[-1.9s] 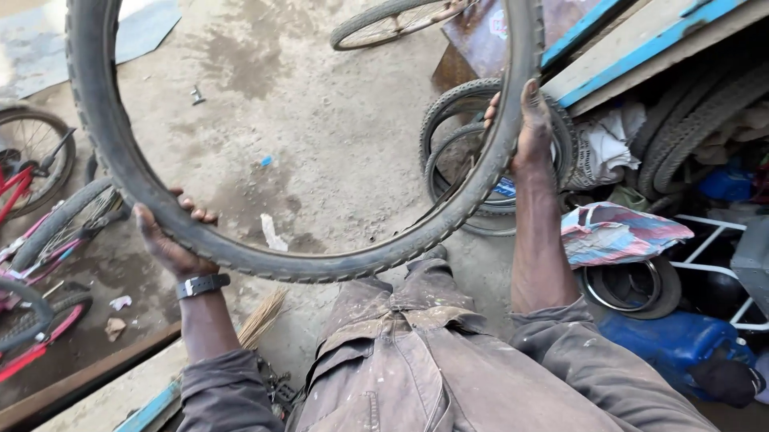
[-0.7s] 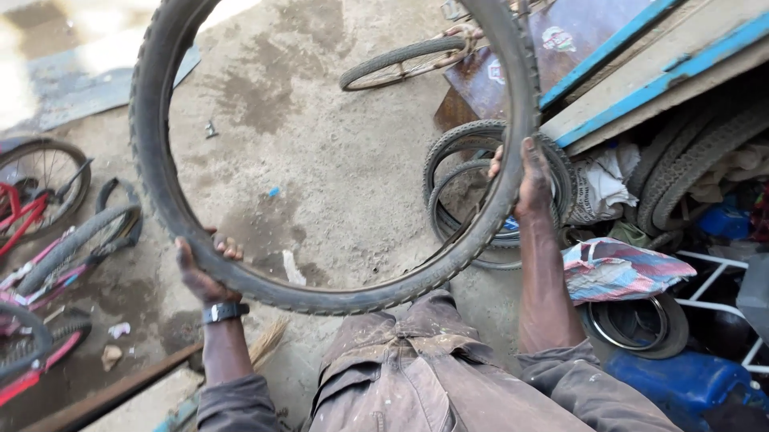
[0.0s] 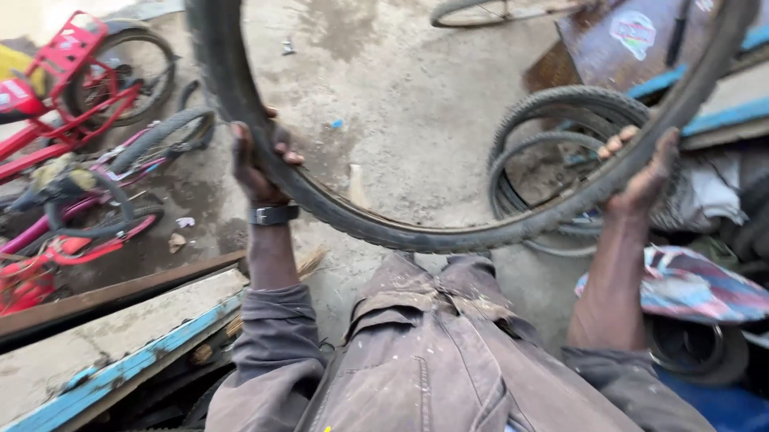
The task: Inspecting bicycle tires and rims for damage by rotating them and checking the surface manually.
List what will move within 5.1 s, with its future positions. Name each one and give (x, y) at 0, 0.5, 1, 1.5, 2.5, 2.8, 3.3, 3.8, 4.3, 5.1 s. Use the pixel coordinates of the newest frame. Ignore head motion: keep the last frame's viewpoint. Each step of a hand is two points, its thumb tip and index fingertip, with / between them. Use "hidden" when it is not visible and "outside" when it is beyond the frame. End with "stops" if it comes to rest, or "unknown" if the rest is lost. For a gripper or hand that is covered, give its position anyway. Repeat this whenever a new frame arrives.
black knobby bicycle tire: (463, 60) (456, 60) (459, 55) (441, 69) (447, 83) (442, 76) (449, 150) (529, 108) (675, 16) outside
left hand: (238, 130)/(274, 117) (248, 134)/(273, 118) (255, 156)/(268, 126) (257, 178)/(271, 135) (268, 179)/(280, 137) (384, 176)/(377, 137) (447, 209)/(440, 195) (428, 141)/(439, 148) outside outside
right hand: (675, 135)/(652, 119) (694, 141)/(672, 115) (715, 136)/(692, 107) (658, 140)/(643, 128) (635, 151)/(616, 145) (545, 135)/(539, 122) (493, 82)/(461, 95) (548, 129)/(546, 106) (720, 197)/(698, 140) outside

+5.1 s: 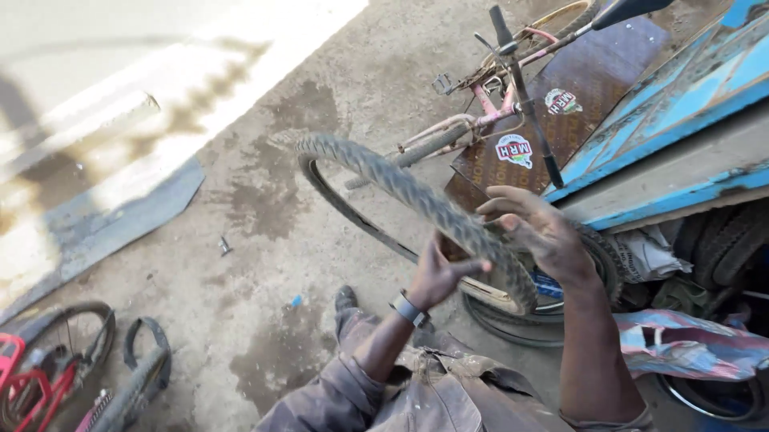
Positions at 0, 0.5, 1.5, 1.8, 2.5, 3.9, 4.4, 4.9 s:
black knobby bicycle tire: (415, 223) (306, 167) (356, 175) (344, 153) (310, 136) (338, 116) (344, 69) (330, 112)
left hand: (490, 269)/(468, 230) (328, 194)/(338, 189) (401, 246)/(400, 228) (364, 214)/(376, 202) (317, 92)/(326, 85) (351, 168)/(354, 174) (277, 55)/(312, 65) (342, 45)/(351, 55)
right hand: (498, 221)/(483, 193) (347, 193)/(353, 182) (358, 173)/(396, 151) (361, 189)/(380, 163) (359, 205)/(366, 188) (363, 117)/(376, 94) (370, 137)/(387, 107) (340, 182)/(355, 158)

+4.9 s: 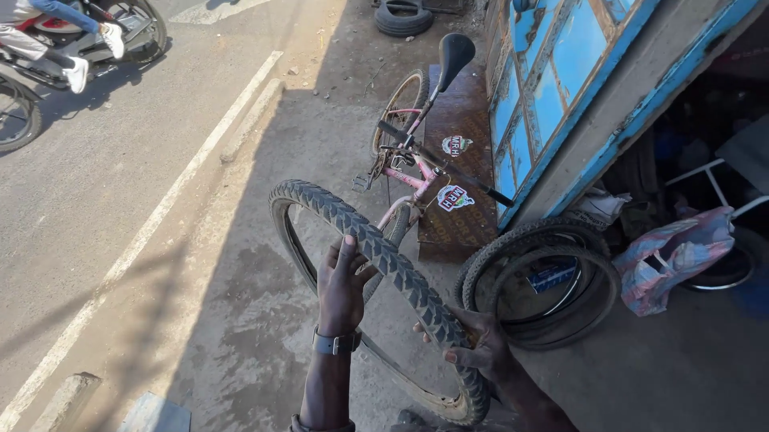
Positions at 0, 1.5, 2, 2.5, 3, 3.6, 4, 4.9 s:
black knobby bicycle tire: (379, 300) (442, 287) (472, 277) (520, 244) (535, 245) (442, 261) (394, 274) (338, 317)
left hand: (350, 241)/(355, 241) (475, 283)/(469, 269) (548, 249)/(526, 247) (501, 181)/(509, 177) (548, 178)/(535, 197) (528, 252)/(504, 259) (489, 276)/(468, 280) (408, 327)/(411, 324)
right hand: (444, 356)/(423, 321) (554, 338)/(549, 328) (565, 305)/(558, 277) (591, 278)/(571, 248) (611, 205)/(576, 212) (454, 210)/(442, 198) (417, 227)/(406, 206) (357, 293)/(346, 273)

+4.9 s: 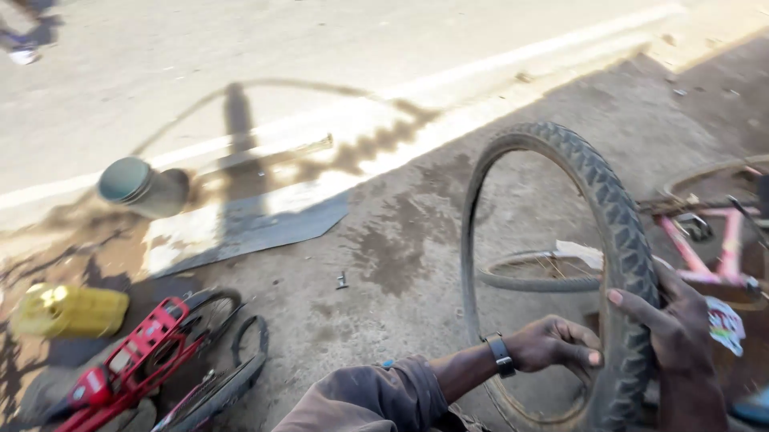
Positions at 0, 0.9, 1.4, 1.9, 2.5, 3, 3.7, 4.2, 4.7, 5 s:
black knobby bicycle tire: (560, 288) (494, 362) (456, 361) (402, 362) (384, 391) (381, 371) (338, 384) (300, 415) outside outside
left hand: (600, 364)/(604, 364) (532, 379)/(534, 386) (490, 377)/(490, 383) (327, 307)/(343, 296) (314, 325)/(328, 316) (357, 355)/(363, 345) (327, 373)/(321, 350) (310, 410)/(308, 390) outside/(270, 413) outside/(242, 417)
right hand: (617, 296)/(622, 270) (514, 334)/(514, 318) (461, 338)/(459, 306) (404, 387)/(404, 322) (399, 364)/(388, 334) (396, 359)/(387, 347) (367, 341)/(357, 339) (296, 336)/(290, 360) (173, 410)/(204, 425) (151, 423)/outside

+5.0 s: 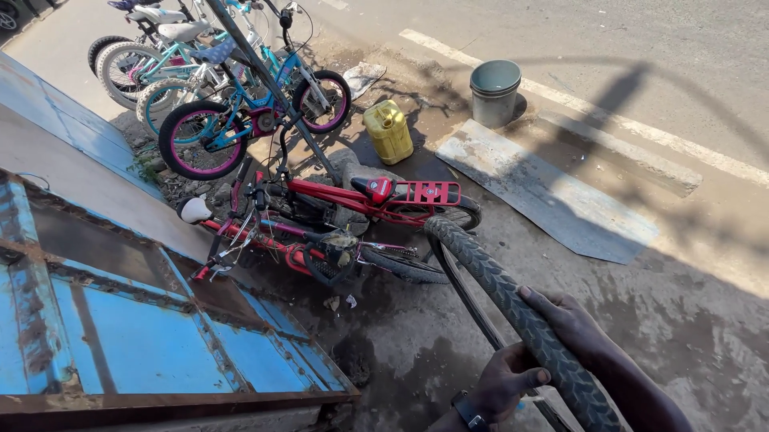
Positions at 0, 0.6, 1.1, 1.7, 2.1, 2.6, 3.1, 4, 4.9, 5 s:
black knobby bicycle tire: (523, 330) (557, 314) (664, 339) outside outside outside (710, 416) (642, 406) (676, 405) (675, 401)
left hand: (550, 371)/(554, 353) (566, 335)/(583, 320) (658, 335)/(660, 321) (671, 327)/(664, 301) (665, 327)/(651, 297) (568, 313)/(566, 287) (724, 365)/(695, 343) (503, 349)/(507, 321) (634, 357)/(629, 354) (583, 344)/(596, 333)
right hand: (521, 286)/(514, 312) (577, 282)/(574, 313) (687, 282)/(669, 313) outside/(754, 362) outside outside outside/(759, 351) outside/(713, 379) (713, 411)/(695, 417) (715, 422)/(717, 429)

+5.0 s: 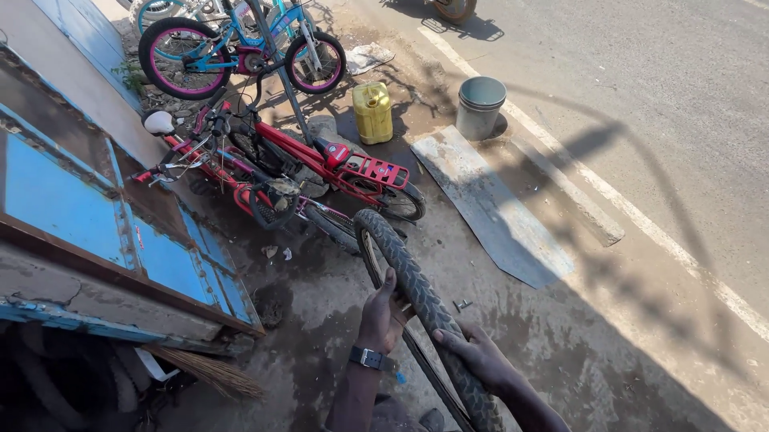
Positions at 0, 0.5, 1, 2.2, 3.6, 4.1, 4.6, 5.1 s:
black knobby bicycle tire: (428, 324) (457, 333) (420, 296) (353, 293) (282, 306) (284, 311) (304, 315) (317, 308)
left hand: (385, 273)/(406, 274) (385, 236)/(404, 238) (507, 296)/(494, 294) (452, 249)/(426, 229) (420, 262)/(410, 234) (421, 260)/(410, 240) (367, 300)/(351, 281) (279, 297)/(287, 300)
right hand: (436, 334)/(442, 345) (503, 351)/(517, 376) (507, 264)/(505, 249) (486, 296)/(477, 289) (477, 308)/(453, 289) (475, 309)/(450, 289) (414, 346)/(412, 307) (368, 306)/(371, 292)

